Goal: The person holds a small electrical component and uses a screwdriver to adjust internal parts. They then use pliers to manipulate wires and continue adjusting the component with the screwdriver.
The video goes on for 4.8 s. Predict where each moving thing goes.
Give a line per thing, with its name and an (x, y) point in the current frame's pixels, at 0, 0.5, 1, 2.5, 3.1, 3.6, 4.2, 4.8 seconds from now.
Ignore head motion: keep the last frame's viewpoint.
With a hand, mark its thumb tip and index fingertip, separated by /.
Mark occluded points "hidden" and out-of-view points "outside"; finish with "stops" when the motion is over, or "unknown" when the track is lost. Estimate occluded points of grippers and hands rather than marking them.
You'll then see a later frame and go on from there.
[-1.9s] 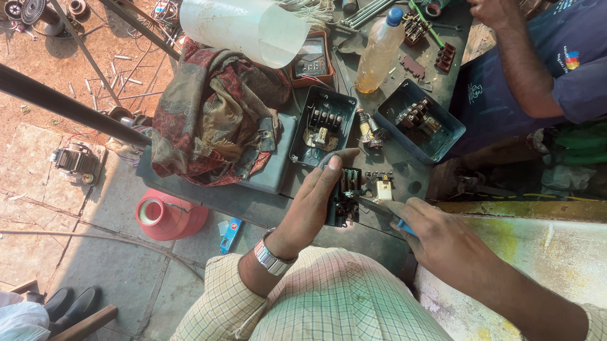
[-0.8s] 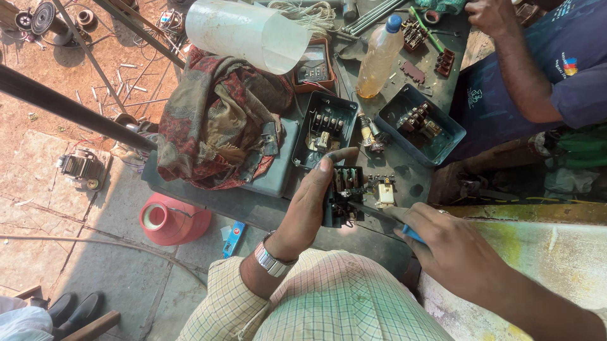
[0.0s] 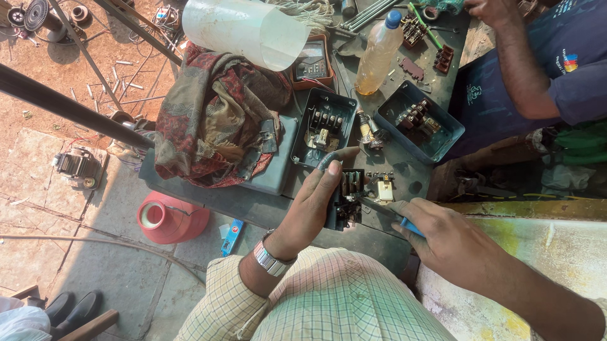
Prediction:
left hand: (333, 163)/(358, 152) (329, 160)/(357, 152) (329, 159)/(356, 154) (329, 159)/(362, 159) (329, 159)/(366, 164) stops
right hand: (393, 234)/(389, 207) (411, 231)/(392, 199) (400, 231)/(390, 200) (392, 229)/(388, 212) (396, 232)/(397, 215) (391, 236)/(389, 214) (397, 237)/(392, 210) (387, 235)/(382, 208)

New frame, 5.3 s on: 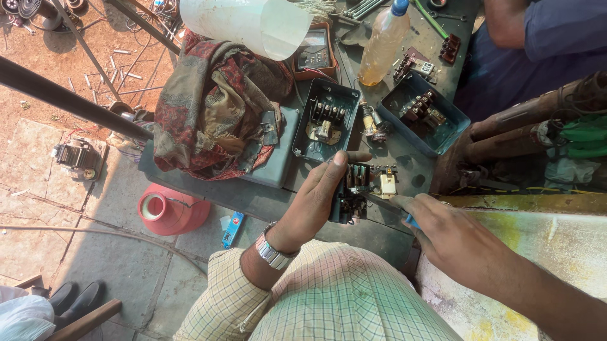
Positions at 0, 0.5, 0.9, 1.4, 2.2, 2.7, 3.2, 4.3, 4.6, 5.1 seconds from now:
left hand: (337, 153)/(372, 159) (340, 154)/(377, 165) (320, 150)/(379, 152) (356, 191)/(452, 177) (358, 232)/(323, 178) (389, 332)/(396, 210) (381, 289)/(395, 189) (317, 178)/(364, 171) (287, 173)/(326, 165) (246, 182)/(271, 147)
right hand: (413, 233)/(403, 198) (404, 232)/(398, 204) (450, 233)/(440, 207) (486, 247)/(477, 234) (462, 238)/(449, 222) (440, 249)/(432, 215) (471, 279)/(455, 213) (388, 227)/(385, 195) (384, 183)/(386, 166) (319, 207)/(320, 189)

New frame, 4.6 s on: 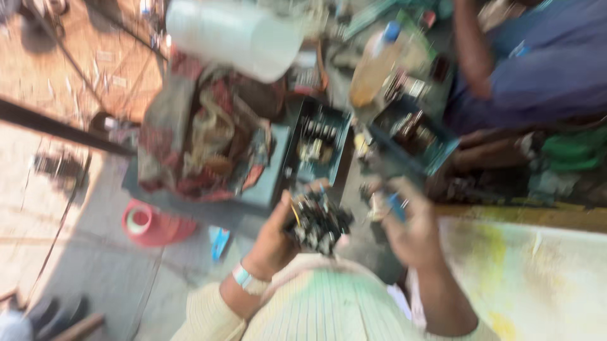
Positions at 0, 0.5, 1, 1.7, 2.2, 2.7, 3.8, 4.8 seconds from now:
left hand: (286, 194)/(323, 187) (248, 202)/(272, 169) (273, 207)/(308, 176) (290, 230)/(355, 194) (295, 228)/(361, 210) (314, 228)/(362, 201) (363, 281)/(326, 232) (355, 264)/(315, 235)
right hand: (376, 205)/(378, 189) (315, 225)/(316, 207) (345, 213)/(348, 211) (327, 222)/(334, 211) (405, 225)/(409, 213) (404, 271)/(402, 245) (368, 282)/(364, 254) (360, 274)/(355, 249)

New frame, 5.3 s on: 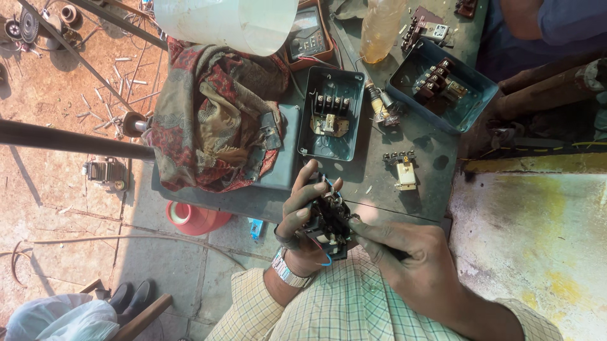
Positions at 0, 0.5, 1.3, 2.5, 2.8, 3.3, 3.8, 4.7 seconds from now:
left hand: (364, 241)/(310, 214) (368, 230)/(309, 210) (279, 182)/(364, 160) (309, 176)/(382, 168) (309, 176)/(379, 166) (299, 184)/(357, 152) (298, 188)/(351, 150) (301, 196)/(341, 154)
right hand: (363, 247)/(352, 228) (369, 254)/(366, 230) (422, 254)/(413, 240) (433, 258)/(403, 237) (433, 253)/(395, 228) (407, 258)/(387, 230) (384, 262)/(370, 225) (377, 256)/(360, 223)

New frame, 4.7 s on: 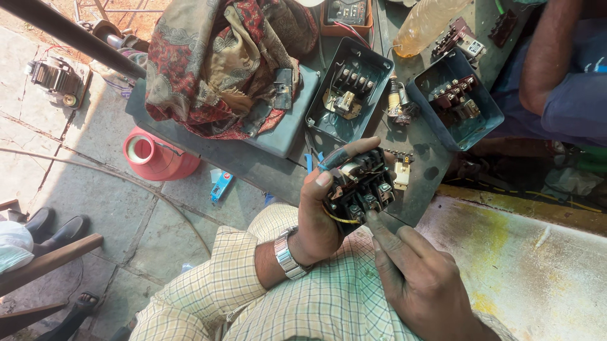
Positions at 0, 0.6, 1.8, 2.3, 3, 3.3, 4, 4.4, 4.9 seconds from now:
left hand: (328, 172)/(374, 140) (311, 162)/(364, 129) (316, 165)/(369, 135) (308, 170)/(360, 131) (325, 187)/(367, 139) (335, 192)/(370, 147) (325, 181)/(356, 135) (323, 183)/(354, 132) (350, 206)/(358, 140)
right hand: (376, 251)/(371, 215) (376, 248)/(377, 220) (373, 246)/(371, 220) (381, 241)/(384, 212) (389, 249)/(376, 218) (393, 248)/(379, 217) (379, 237)/(374, 210) (386, 235)/(392, 218) (390, 226)/(394, 203)

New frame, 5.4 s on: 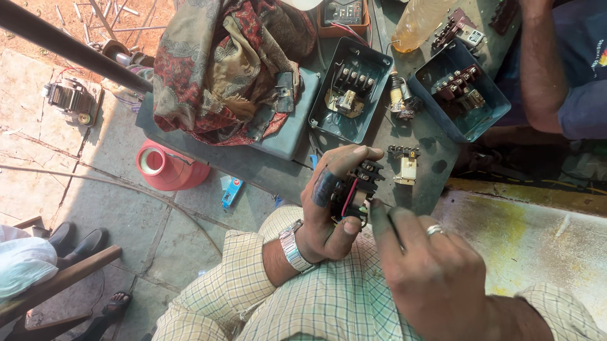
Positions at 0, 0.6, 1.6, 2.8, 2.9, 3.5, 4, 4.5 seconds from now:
left hand: (355, 220)/(360, 148) (299, 197)/(333, 135) (336, 214)/(404, 244) (381, 206)/(416, 209) (385, 207)/(418, 209) (353, 191)/(407, 214) (342, 168)/(405, 184) (334, 151)/(401, 169)
right hand: (395, 239)/(385, 205) (403, 228)/(395, 202) (508, 220)/(509, 206) (441, 268)/(426, 245) (438, 263)/(421, 244) (507, 249)/(511, 232) (493, 247)/(503, 220) (466, 286)/(469, 251)

